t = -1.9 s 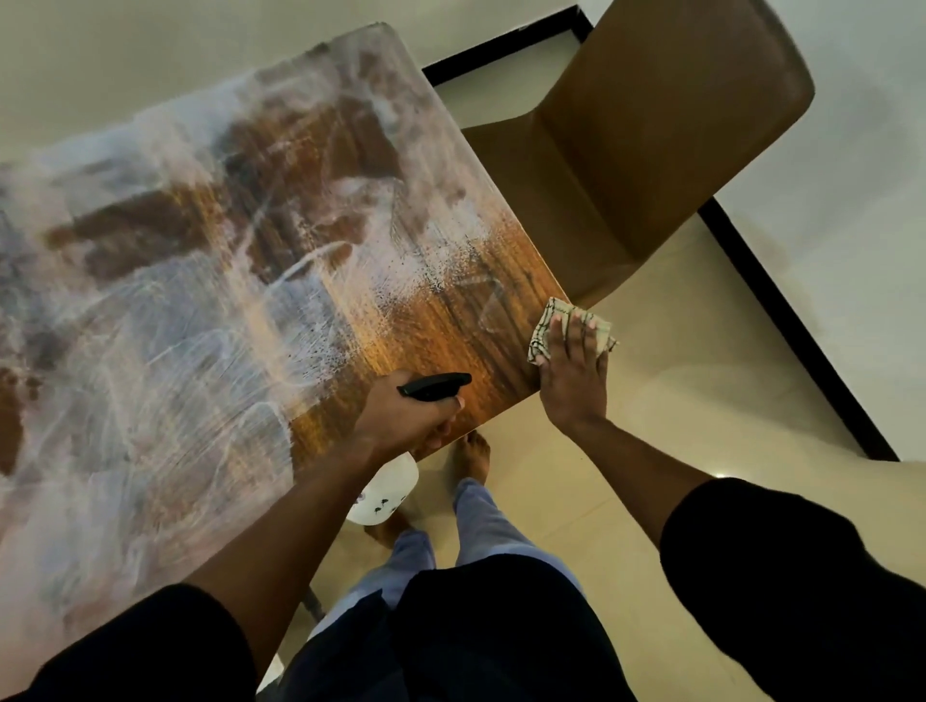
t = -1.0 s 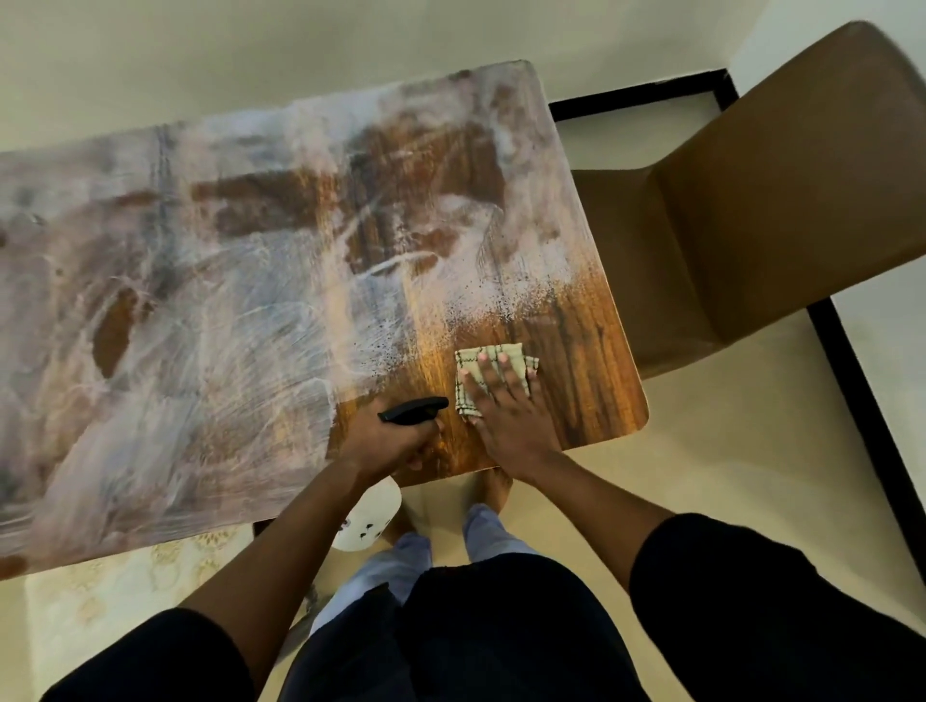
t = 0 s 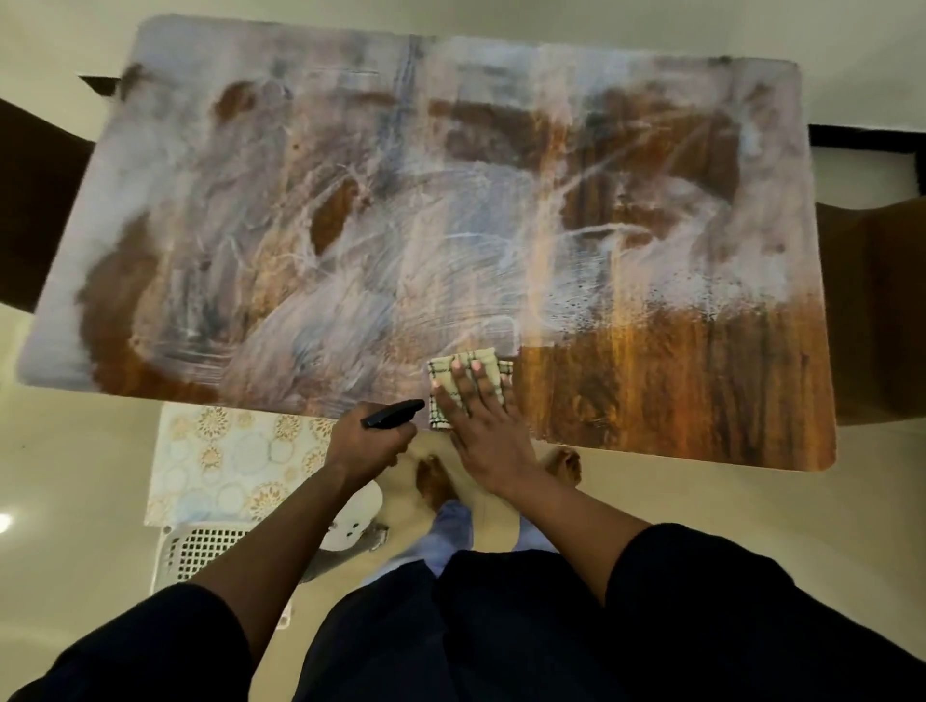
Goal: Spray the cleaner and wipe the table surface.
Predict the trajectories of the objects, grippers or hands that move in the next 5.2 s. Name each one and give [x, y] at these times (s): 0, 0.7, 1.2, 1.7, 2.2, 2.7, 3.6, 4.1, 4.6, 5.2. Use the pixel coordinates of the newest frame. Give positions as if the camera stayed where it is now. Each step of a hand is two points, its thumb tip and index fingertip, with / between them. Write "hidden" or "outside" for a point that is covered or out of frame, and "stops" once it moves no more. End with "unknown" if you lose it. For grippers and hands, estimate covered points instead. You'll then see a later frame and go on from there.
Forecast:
white spray bottle with black trigger: [356, 510] [370, 495] [306, 513] [343, 496] [330, 500] [373, 474] [587, 391] [650, 374] [640, 377] [637, 380]
folded checkered cloth: [469, 385] [616, 411] [415, 403] [549, 372] [493, 364] [535, 353] [666, 343] [749, 334] [778, 308] [806, 366]
left hand: [409, 428]/[413, 433] [429, 429]/[427, 438] [349, 429]/[364, 419] [400, 424]/[391, 441] [378, 425]/[384, 427] [435, 401]/[437, 411] [643, 328]/[650, 324] [707, 306]/[724, 280] [712, 312]/[710, 319] [710, 321]/[701, 337]
right hand: [455, 430]/[441, 382] [579, 439]/[599, 398] [402, 449]/[391, 397] [520, 402]/[535, 360] [463, 397]/[471, 350] [512, 378]/[522, 335] [650, 374]/[648, 333] [715, 359]/[727, 320] [745, 327]/[763, 289] [768, 388]/[791, 357]

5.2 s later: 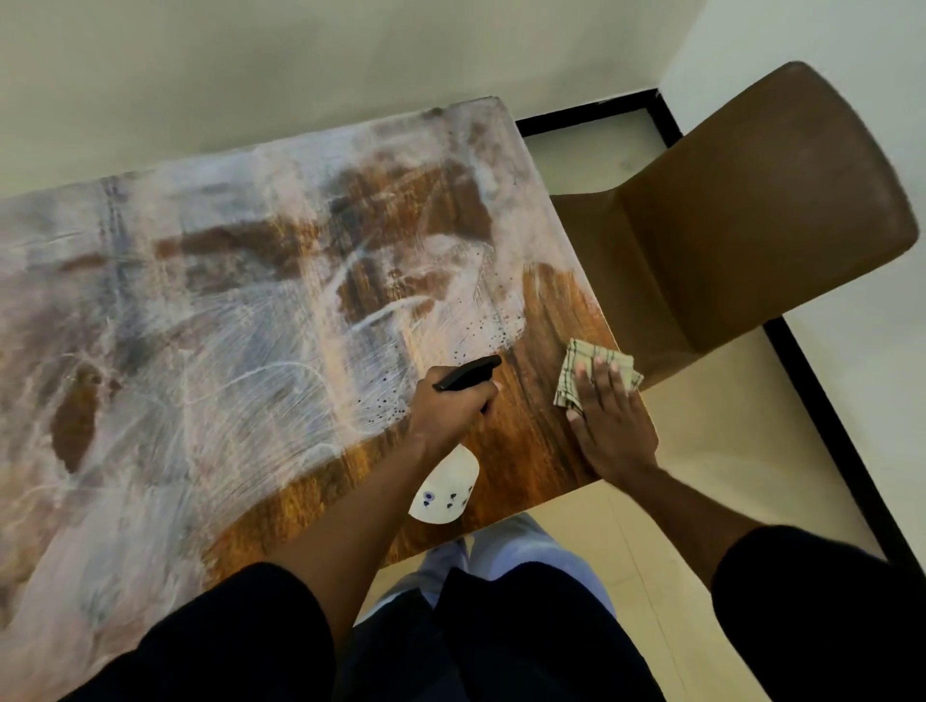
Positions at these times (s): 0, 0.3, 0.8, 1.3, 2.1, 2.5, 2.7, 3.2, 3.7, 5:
white spray bottle with black trigger: [447, 478] [456, 445] [471, 415] [480, 399] [472, 401] [492, 394] [501, 393] [477, 402] [464, 403] [431, 346]
folded checkered cloth: [596, 376] [601, 350] [550, 221] [560, 325] [542, 206] [581, 275] [591, 296] [554, 224] [518, 302] [535, 280]
left hand: [489, 390]/[489, 407] [492, 360]/[501, 354] [488, 326]/[493, 311] [495, 312]/[496, 282] [478, 316]/[476, 295] [506, 313]/[524, 300] [516, 314]/[532, 287] [484, 316]/[477, 297] [466, 314]/[461, 284] [422, 262]/[422, 244]
right hand: [575, 410]/[584, 370] [580, 379]/[592, 339] [533, 252]/[535, 213] [543, 368]/[545, 321] [522, 235]/[529, 189] [562, 304]/[575, 257] [570, 325]/[584, 279] [532, 251]/[540, 207] [502, 343]/[496, 294] [520, 312]/[521, 270]

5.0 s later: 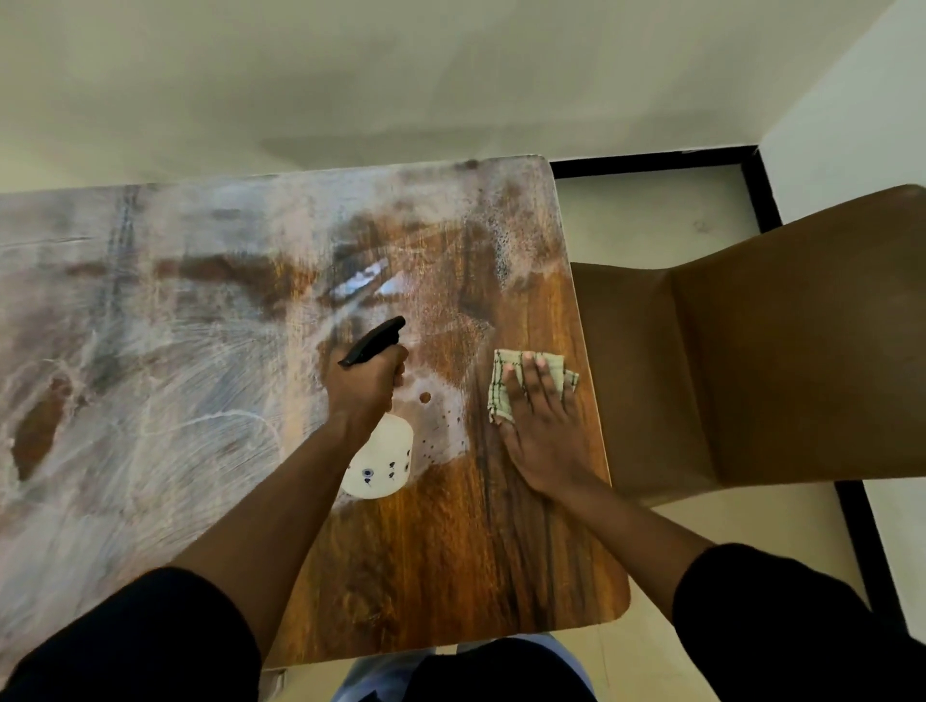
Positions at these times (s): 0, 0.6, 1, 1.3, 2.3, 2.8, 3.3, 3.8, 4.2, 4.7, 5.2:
white spray bottle with black trigger: [382, 450] [390, 393] [383, 401] [406, 415] [391, 348] [396, 352] [418, 393] [436, 423] [408, 431] [382, 435] [340, 417]
folded checkered cloth: [530, 384] [538, 226] [516, 259] [548, 327] [474, 180] [540, 167] [564, 278] [572, 318] [546, 233] [439, 360] [515, 241]
left hand: [397, 352]/[401, 332] [410, 302]/[412, 292] [411, 312]/[414, 275] [438, 329]/[445, 307] [414, 259]/[413, 226] [419, 266]/[418, 233] [446, 305]/[448, 272] [465, 333]/[479, 304] [426, 338]/[426, 301] [397, 337]/[395, 303] [351, 321]/[353, 292]
right hand: [504, 418]/[517, 368] [510, 247]/[530, 205] [486, 290]/[498, 248] [523, 358]/[536, 310] [446, 208]/[453, 167] [517, 181]/[539, 149] [537, 301]/[557, 262] [543, 342]/[564, 300] [515, 256]/[533, 215] [424, 405]/[417, 354] [483, 265]/[503, 224]

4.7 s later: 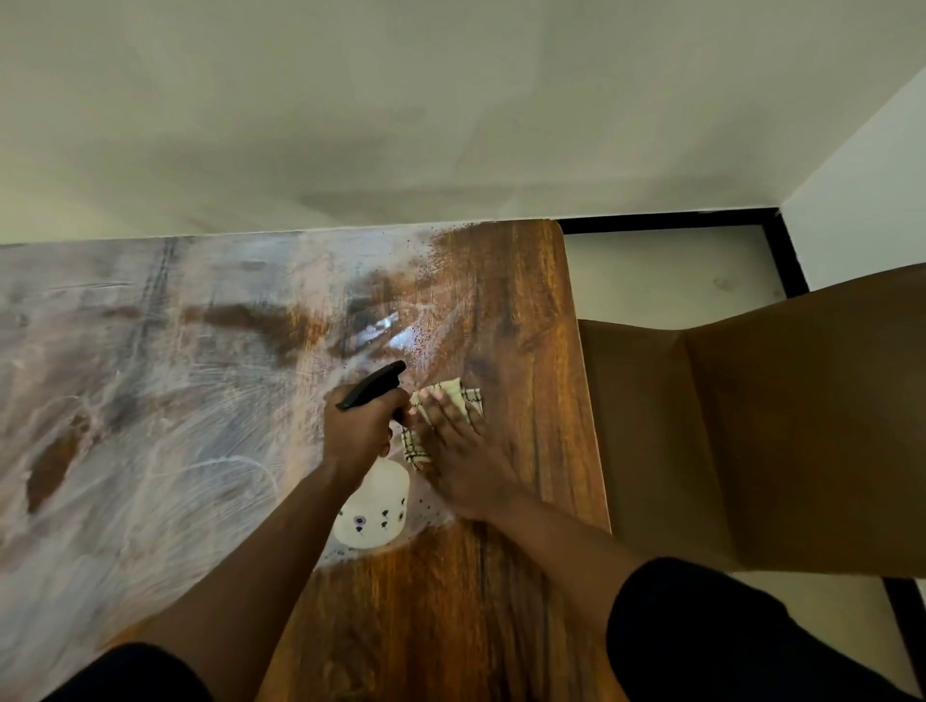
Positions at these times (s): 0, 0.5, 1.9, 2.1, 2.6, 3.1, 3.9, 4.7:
white spray bottle with black trigger: [376, 495] [336, 474] [207, 385] [192, 386] [229, 388] [277, 377] [323, 355] [289, 388]
folded checkered cloth: [441, 417] [523, 301] [397, 239] [304, 265] [461, 241] [409, 263] [458, 227] [390, 270]
left hand: [399, 396]/[399, 361] [355, 377]/[358, 349] [233, 301]/[240, 304] [225, 305]/[227, 292] [261, 308]/[266, 283] [306, 290]/[308, 266] [355, 272]/[355, 255] [310, 299]/[312, 272]
right hand: [424, 463]/[419, 410] [491, 324]/[512, 285] [367, 261]/[382, 221] [281, 294]/[290, 254] [439, 260]/[460, 227] [390, 286]/[401, 251] [434, 243]/[451, 208] [368, 297]/[377, 258]

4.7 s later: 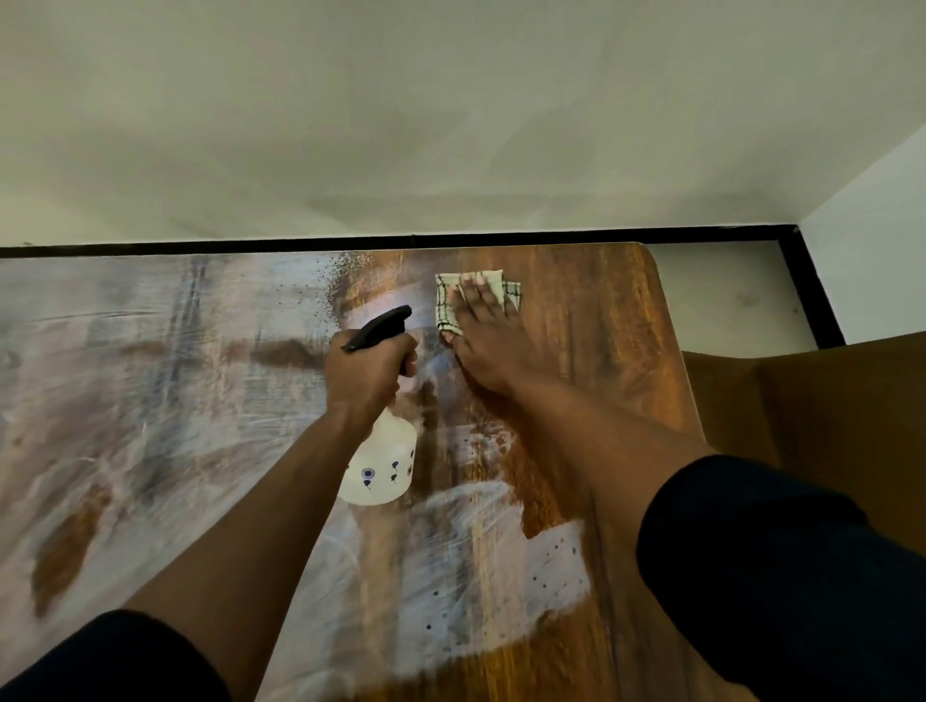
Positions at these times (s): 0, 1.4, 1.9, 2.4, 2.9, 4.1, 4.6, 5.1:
white spray bottle with black trigger: [382, 452] [162, 476] [117, 486] [87, 506] [83, 507] [136, 526] [132, 601] [125, 610]
folded checkered cloth: [476, 301] [366, 271] [310, 267] [250, 301] [367, 268] [338, 315] [360, 344] [293, 380]
left hand: [405, 342]/[403, 308] [186, 359]/[180, 343] [117, 360]/[120, 346] [101, 374]/[100, 361] [93, 375]/[89, 357] [163, 391]/[159, 374] [144, 454]/[140, 417] [130, 460]/[116, 422]
right hand: [452, 332]/[459, 286] [329, 288]/[356, 251] [281, 288]/[301, 250] [213, 332]/[234, 289] [336, 286]/[361, 253] [302, 344]/[322, 303] [333, 375]/[345, 330] [262, 419]/[276, 364]

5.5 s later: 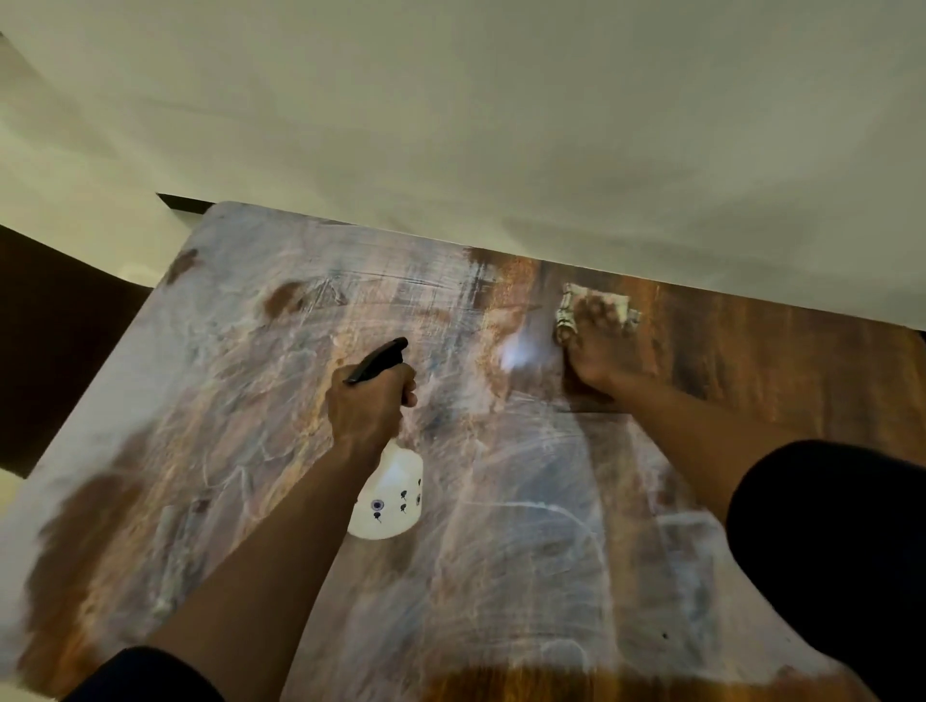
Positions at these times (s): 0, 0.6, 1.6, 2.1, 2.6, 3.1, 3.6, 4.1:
white spray bottle with black trigger: [391, 485] [270, 436] [235, 400] [302, 423] [305, 448] [294, 462] [214, 428] [202, 398]
folded checkered cloth: [595, 314] [429, 284] [376, 269] [510, 301] [444, 316] [514, 293] [339, 243] [332, 233]
left hand: [404, 374]/[409, 353] [287, 331]/[288, 311] [254, 302]/[259, 287] [326, 327]/[326, 308] [328, 343]/[324, 319] [304, 354]/[302, 328] [218, 328]/[225, 328] [204, 302]/[209, 307]
right hand: [571, 333]/[583, 299] [409, 310]/[414, 273] [353, 291]/[366, 258] [476, 311]/[508, 283] [426, 341]/[432, 301] [485, 311]/[505, 278] [314, 263]/[323, 230] [309, 250]/[323, 221]

